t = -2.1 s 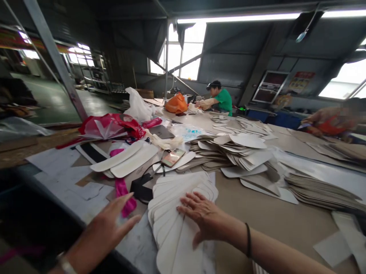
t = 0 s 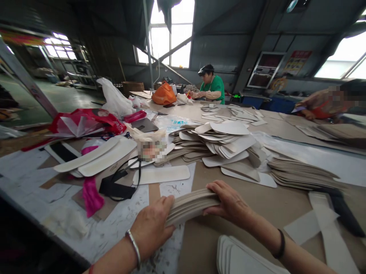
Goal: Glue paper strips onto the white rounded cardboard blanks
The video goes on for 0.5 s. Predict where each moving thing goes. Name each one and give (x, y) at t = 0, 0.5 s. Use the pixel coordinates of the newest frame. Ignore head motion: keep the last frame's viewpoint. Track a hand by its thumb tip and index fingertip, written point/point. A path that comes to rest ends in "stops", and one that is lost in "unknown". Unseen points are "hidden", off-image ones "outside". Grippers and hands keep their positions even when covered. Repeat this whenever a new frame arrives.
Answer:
stack of white rounded cardboard blanks: (192, 205) (183, 212)
left hand: (167, 226)/(173, 204) (159, 225)/(158, 203)
right hand: (202, 216)/(205, 194) (211, 188)/(209, 200)

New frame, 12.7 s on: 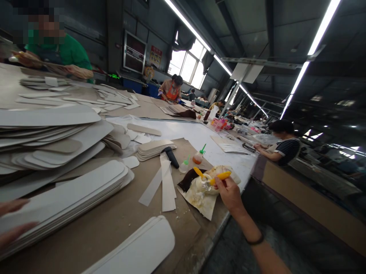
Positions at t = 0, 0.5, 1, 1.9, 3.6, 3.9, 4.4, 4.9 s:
yellow-handled glue brush: (217, 179) (228, 188) (216, 216) outside (187, 206) (191, 204) (200, 200) (208, 195)
bunch of white paper strips: (168, 183) (168, 183) (168, 183) (168, 183) (168, 183) (168, 183) (160, 182) (126, 193)
single translucent paper strip: (153, 185) (153, 185) (153, 185) (153, 185) (153, 185) (153, 185) (153, 185) (155, 147)
right hand: (215, 177)/(215, 178) (229, 181)/(231, 185) (215, 210)/(216, 210) outside (181, 198)/(178, 202) unknown

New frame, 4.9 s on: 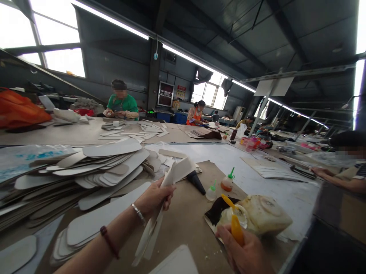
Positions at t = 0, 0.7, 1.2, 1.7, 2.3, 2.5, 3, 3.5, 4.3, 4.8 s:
yellow-handled glue brush: (237, 231) (195, 259) outside outside outside outside outside (193, 267) (189, 268) (187, 263)
bunch of white paper strips: (157, 213) outside hidden hidden outside outside outside outside outside outside
single translucent paper strip: (180, 171) (174, 241) outside outside outside outside outside outside outside outside
left hand: (180, 185)/(172, 189) outside unknown
right hand: (218, 224)/(218, 238) (177, 229)/(183, 234) unknown

